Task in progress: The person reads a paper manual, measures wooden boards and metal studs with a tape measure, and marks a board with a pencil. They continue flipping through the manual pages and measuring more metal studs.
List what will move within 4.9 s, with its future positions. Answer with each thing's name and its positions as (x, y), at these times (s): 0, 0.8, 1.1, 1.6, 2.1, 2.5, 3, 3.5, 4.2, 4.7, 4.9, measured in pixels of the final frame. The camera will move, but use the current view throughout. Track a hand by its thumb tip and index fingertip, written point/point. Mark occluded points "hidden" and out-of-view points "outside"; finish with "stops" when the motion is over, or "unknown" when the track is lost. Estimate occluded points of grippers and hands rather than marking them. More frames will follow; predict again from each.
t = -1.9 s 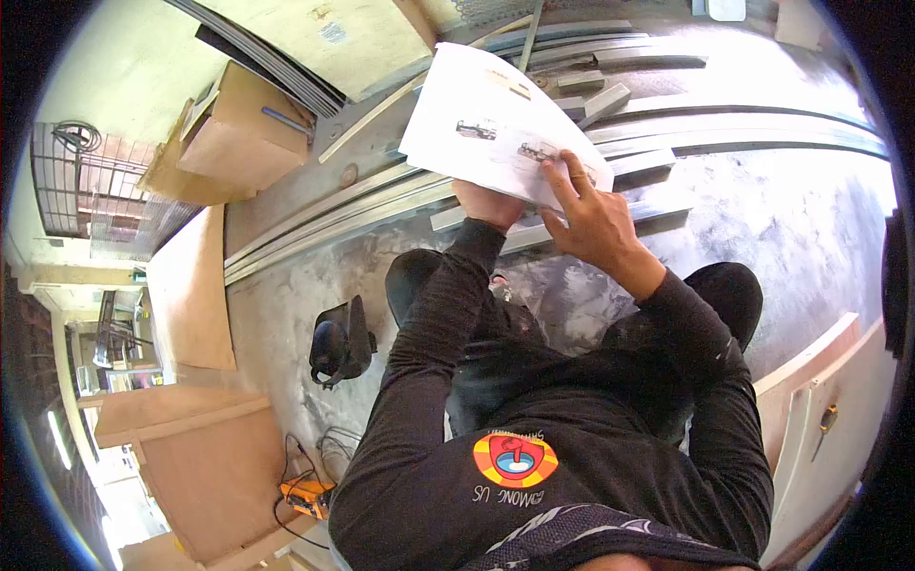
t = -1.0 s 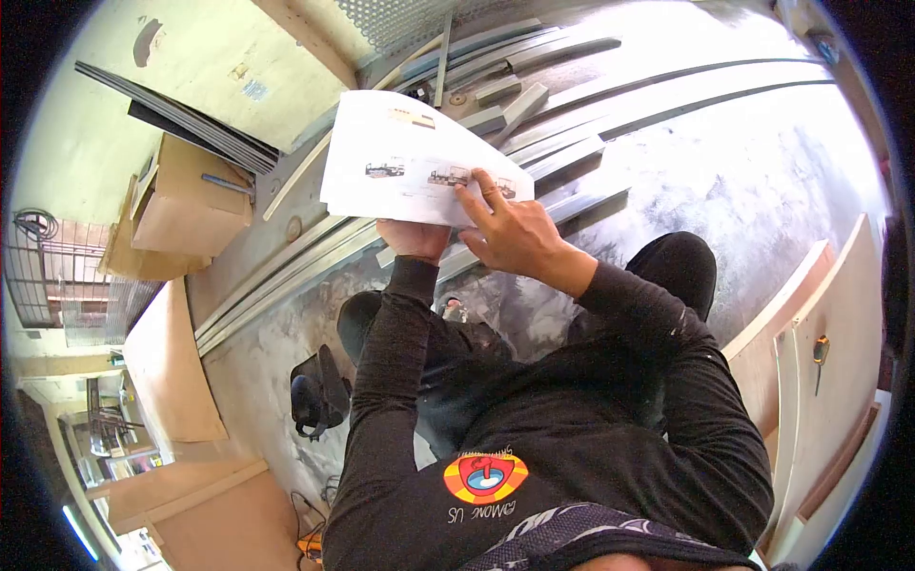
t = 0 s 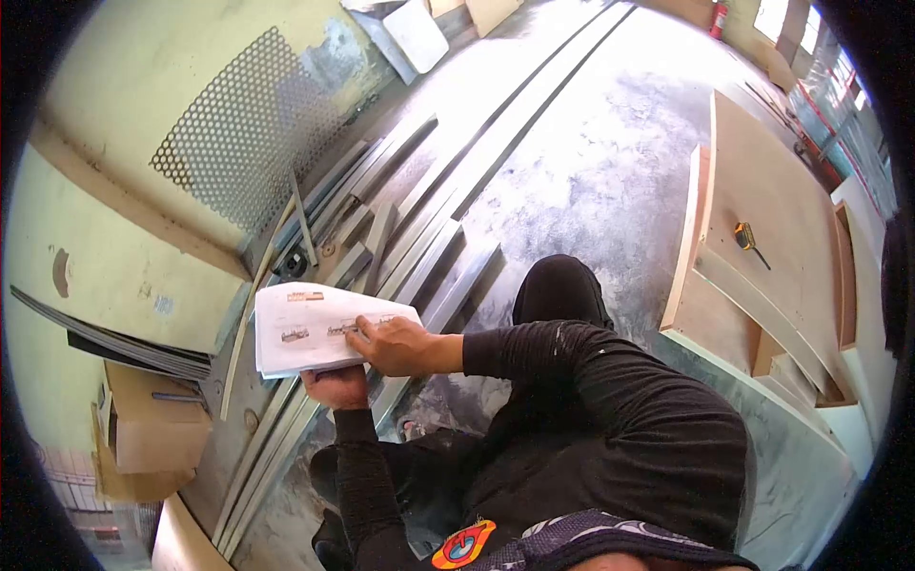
white paper manual: (326, 328) (543, 150) (711, 139) (774, 236) (773, 250) stops
yellow and black tape measure: (743, 236) (743, 236) (743, 236) (743, 236) (743, 236) (745, 232) (605, 217) (379, 385) (413, 305) (415, 272) (440, 274)
left hand: (302, 358)/(313, 326) (351, 339)/(373, 310) (364, 328)/(382, 308) (388, 328)/(401, 315) (393, 329)/(413, 322) (386, 349)/(404, 335) (425, 366)/(430, 355) (353, 402)/(349, 393) (251, 444)/(258, 448) (298, 442)/(305, 449) (344, 447)/(352, 450)
right hand: (374, 354)/(356, 329) (609, 168)/(603, 157) (749, 172)/(751, 166) (784, 247)/(784, 242) (768, 238)/(774, 243) (737, 225)/(748, 231) (593, 239)/(590, 215) (369, 415)/(333, 401) (445, 275)/(430, 267) (432, 270)/(421, 266) (444, 287)/(437, 282)

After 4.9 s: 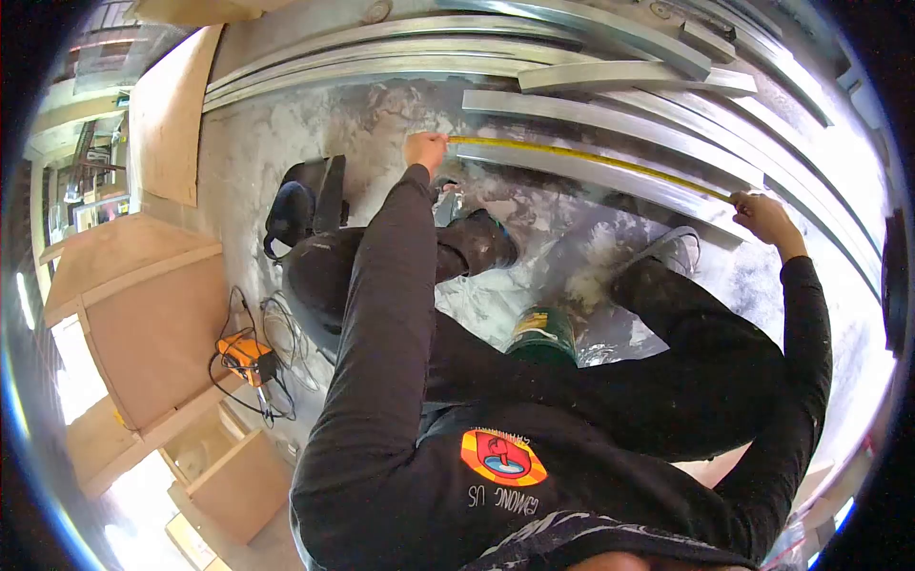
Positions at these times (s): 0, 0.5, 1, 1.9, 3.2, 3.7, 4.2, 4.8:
white paper manual: (722, 529) (722, 529) (722, 529) (722, 529) (733, 522) (793, 426) (764, 369) (768, 381)
yellow and black tape measure: (741, 201) (724, 207) (718, 197) (718, 212) (671, 362) (671, 362) hidden hidden
left hand: (441, 129)/(444, 141) (462, 136)/(459, 138) (511, 126)/(500, 112) (624, 141)/(626, 138) (712, 266)/(730, 235) (750, 504)/(799, 528) (704, 457)/(721, 451) (723, 452)/(725, 455)
right hand: (738, 218)/(739, 205) (724, 219)/(721, 206) (721, 207)/(716, 190) (727, 228)/(734, 217) (702, 537)/(699, 530) (746, 479)/(746, 472) (725, 439)/(717, 426) (738, 460)/(730, 439)

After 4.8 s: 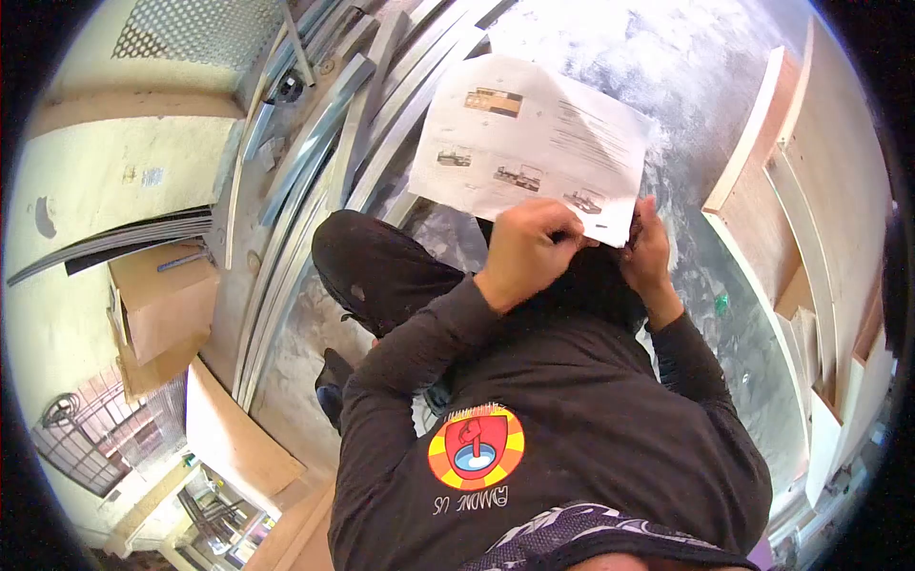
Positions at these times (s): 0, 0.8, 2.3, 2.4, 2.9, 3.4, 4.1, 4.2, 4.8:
white paper manual: (529, 147) (631, 132) (667, 117) (670, 117) (684, 115) (631, 110) (547, 113) (535, 108) (598, 34)
left hand: (573, 230)/(576, 230) (550, 45)/(581, 21) (565, 200)/(581, 144) (565, 200)/(582, 143) (565, 185)/(575, 134) (477, 16)/outside outside outside (467, 107)/(421, 78)
right hand: (649, 193)/(609, 200) (607, 147)/(594, 137) (592, 201)/(585, 182) (593, 200)/(585, 186) (585, 194)/(576, 184) (609, 176)/(597, 171) (588, 86)/(579, 53) (564, 85)/(553, 59) (623, 83)/(592, 83)

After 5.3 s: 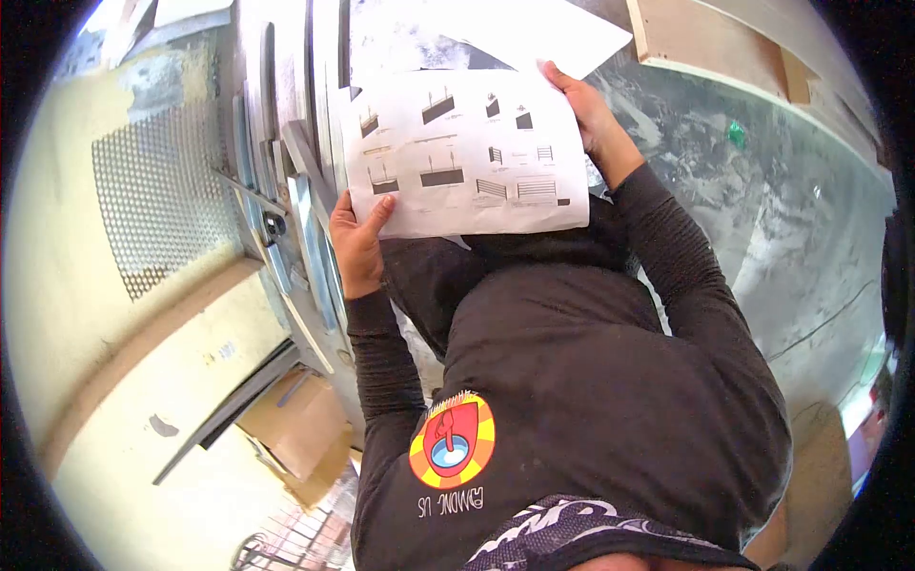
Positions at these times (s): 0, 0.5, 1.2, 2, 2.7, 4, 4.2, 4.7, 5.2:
white paper manual: (469, 143) (506, 135) (529, 138) stops
left hand: (390, 197)/(377, 179) (424, 179)/(412, 158) (444, 173)/(429, 147) (437, 172)/(424, 148) stops
right hand: (548, 65)/(521, 78) (598, 73)/(570, 84) (627, 87)/(597, 91) (623, 83)/(592, 88) (621, 86)/(590, 92) stops

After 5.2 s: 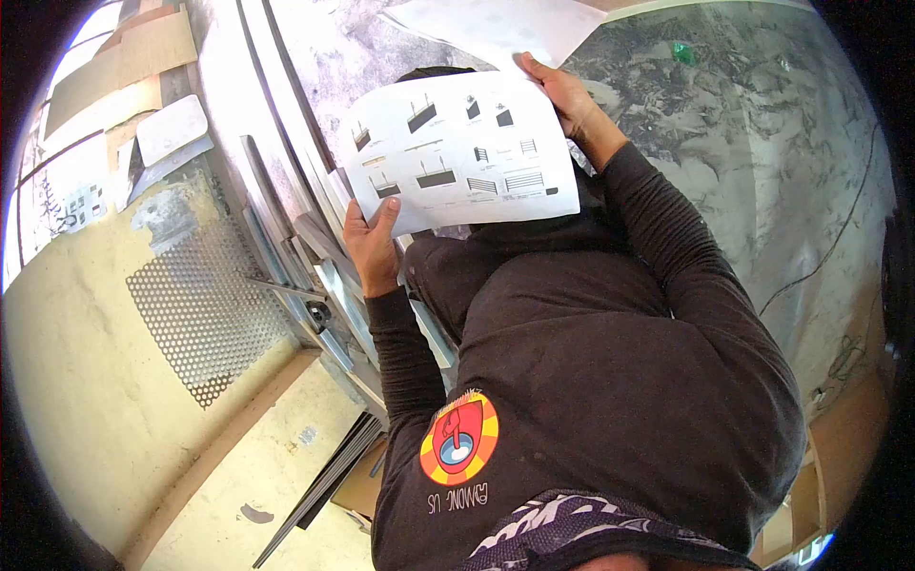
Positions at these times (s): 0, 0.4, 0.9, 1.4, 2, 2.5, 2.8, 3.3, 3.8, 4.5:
white paper manual: (459, 141) (460, 141) (460, 134) (432, 137) (334, 271) (232, 351) (208, 288) (219, 191) (228, 187) (226, 198)
left hand: (394, 199)/(380, 186) (395, 199)/(381, 184) (396, 194)/(380, 181) (433, 164)/(363, 114) (231, 246)/(236, 239) (116, 369)/(136, 335) (126, 314)/(144, 291) (174, 213)/(171, 210) (181, 205)/(179, 208) (178, 213)/(175, 214)
right hand: (525, 55)/(503, 77) (523, 58)/(504, 79) (522, 50)/(502, 71) (420, 60)/(412, 76) (321, 243)/(297, 202) (223, 293)/(196, 202) (207, 213)/(209, 200) (242, 114)/(264, 122) (251, 117)/(269, 128) (250, 124)/(268, 135)

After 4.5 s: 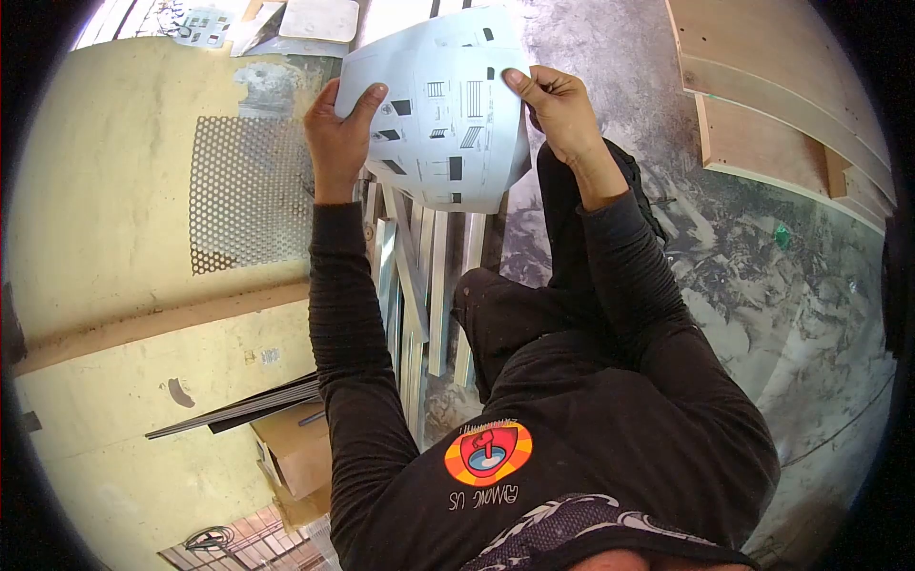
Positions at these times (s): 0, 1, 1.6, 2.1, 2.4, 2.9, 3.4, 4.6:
white paper manual: (437, 111) (409, 143) (317, 156) hidden hidden hidden hidden outside
left hand: (383, 86)/(370, 84) (352, 131)/(347, 129) (289, 174)/(296, 170) unknown
right hand: (508, 76)/(509, 95) (453, 127)/(461, 116) (350, 125)/(351, 121) unknown

